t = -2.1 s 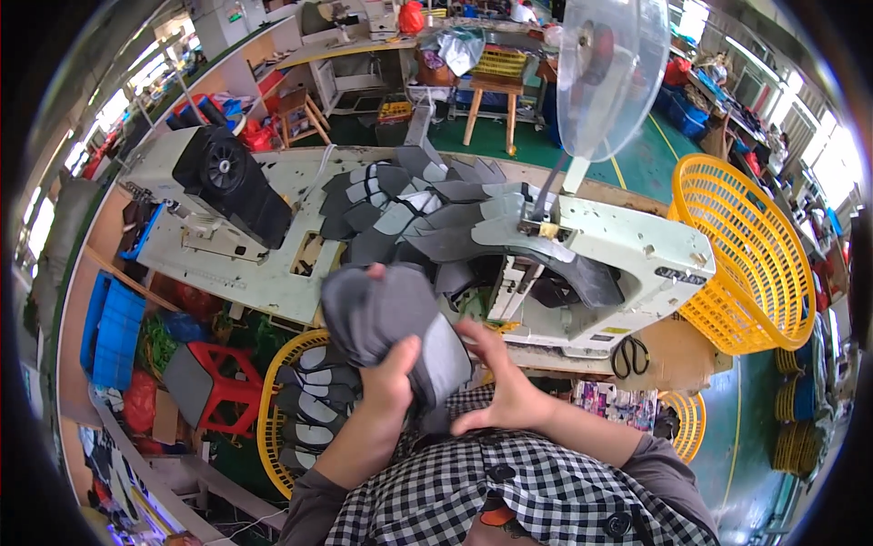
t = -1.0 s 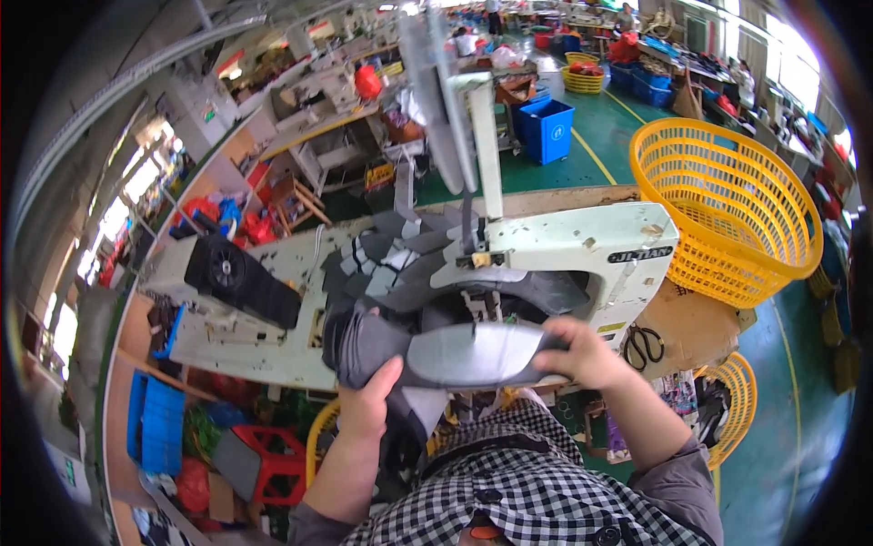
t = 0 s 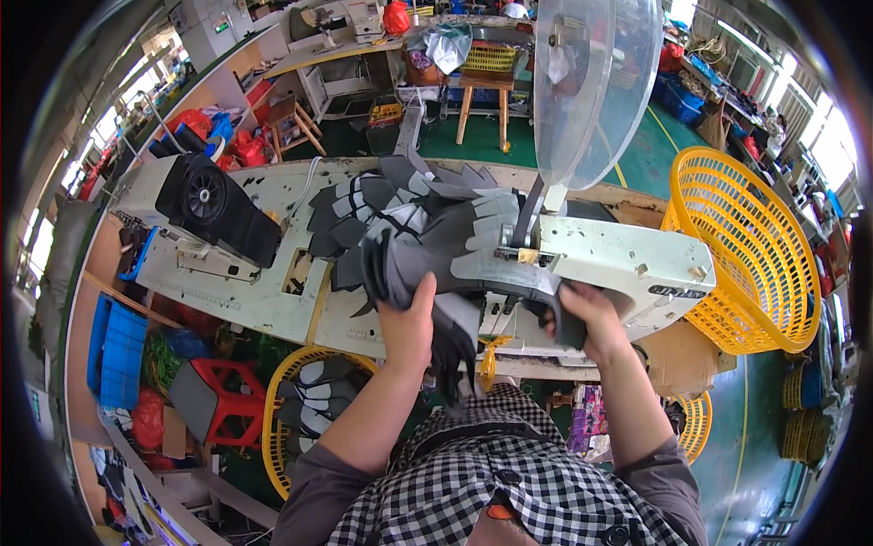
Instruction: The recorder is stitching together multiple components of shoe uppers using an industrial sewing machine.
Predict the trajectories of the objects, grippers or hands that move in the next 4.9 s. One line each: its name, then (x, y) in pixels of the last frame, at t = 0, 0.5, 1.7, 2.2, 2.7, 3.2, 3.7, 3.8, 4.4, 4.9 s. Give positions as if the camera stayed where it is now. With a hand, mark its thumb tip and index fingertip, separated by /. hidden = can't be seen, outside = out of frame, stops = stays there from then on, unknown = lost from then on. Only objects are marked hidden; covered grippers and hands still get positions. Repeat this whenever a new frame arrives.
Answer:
stack of grey shoe uppers: (398, 273) (472, 361) (424, 309) (446, 353) (404, 273) (437, 343) (428, 346) (417, 339) (447, 345) (435, 277)
grey shoe upper with light patch: hidden hidden hidden (504, 407) (503, 306) (492, 271) stops
grey shoe upper with light patch: hidden hidden hidden hidden hidden hidden (483, 392) (478, 385) (501, 379) (516, 303)
left hand: (429, 283)/(403, 265) (447, 378)/(440, 315) (447, 301)/(427, 278) (438, 370)/(430, 308) (446, 287)/(420, 254) (467, 352)/(445, 307) (453, 368)/(442, 311) (454, 360)/(448, 309) (444, 364)/(435, 296) (462, 292)/(433, 257)
right hand: (568, 296)/(556, 287) (487, 418)/(510, 355) (572, 317)/(546, 308) (521, 425)/(530, 384) (566, 291)/(563, 287) (508, 406)/(500, 358) (511, 425)/(531, 371) (503, 430)/(525, 372) (536, 391)/(546, 381) (580, 297)/(577, 290)

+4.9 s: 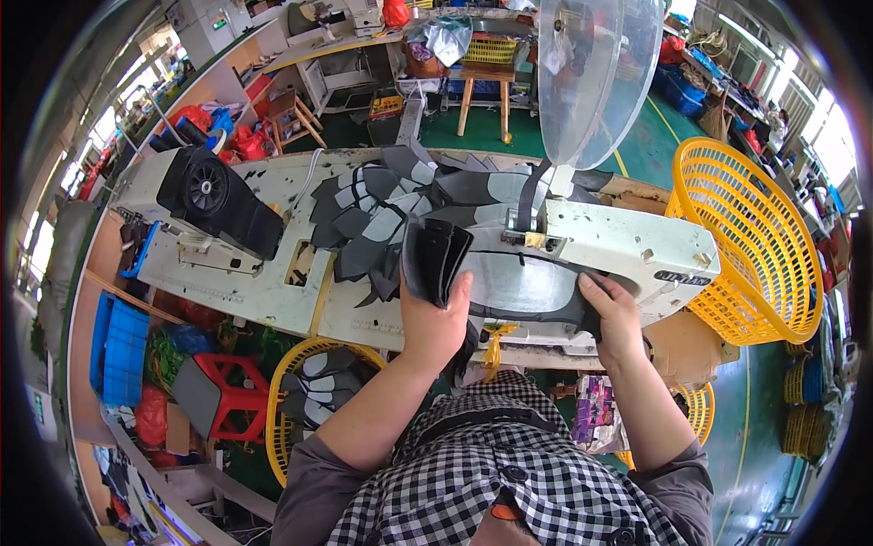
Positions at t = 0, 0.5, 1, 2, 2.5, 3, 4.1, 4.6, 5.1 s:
stack of grey shoe uppers: (436, 262) (424, 238) (468, 329) (419, 281) (470, 318) (431, 273) (397, 288) (426, 265) (528, 462)
grey shoe upper with light patch: (518, 285) (505, 264) (503, 255) hidden hidden hidden hidden hidden hidden
grey shoe upper with light patch: hidden hidden hidden hidden (508, 364) (516, 285) (507, 253) hidden hidden
grey shoe upper with light patch: hidden hidden hidden hidden hidden hidden (508, 303) (506, 273) (508, 251)
left hand: (464, 277)/(434, 242) (463, 259)/(442, 226) (455, 340)/(444, 274) (448, 275)/(421, 257) (456, 337)/(448, 277) (459, 271)/(434, 241) (429, 276)/(405, 248) (444, 255)/(423, 240) (507, 444)/(560, 393)
right hand: (582, 281)/(579, 274) (575, 260)/(576, 250) (495, 395)/(515, 336) (569, 307)/(554, 296) (533, 382)/(544, 337) (587, 290)/(582, 284) (578, 335)/(579, 314) (579, 278)/(571, 274) (507, 383)/(511, 343)

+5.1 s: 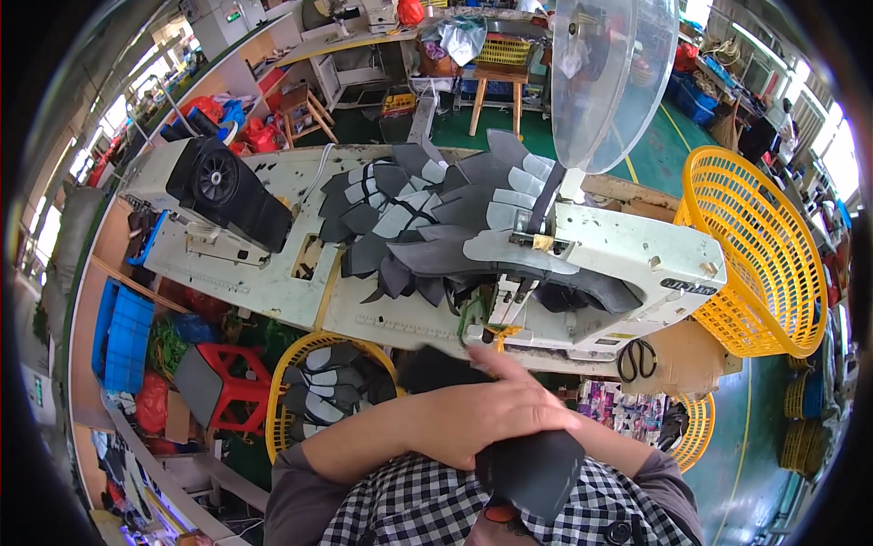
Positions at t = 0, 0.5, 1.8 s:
stack of grey shoe uppers: (525, 464) (495, 288) hidden
left hand: (505, 445)/(560, 397) (462, 268)/(460, 263) (369, 462)/(373, 469)
right hand: (509, 385)/(515, 346) (593, 300)/(590, 292) (555, 386)/(550, 380)

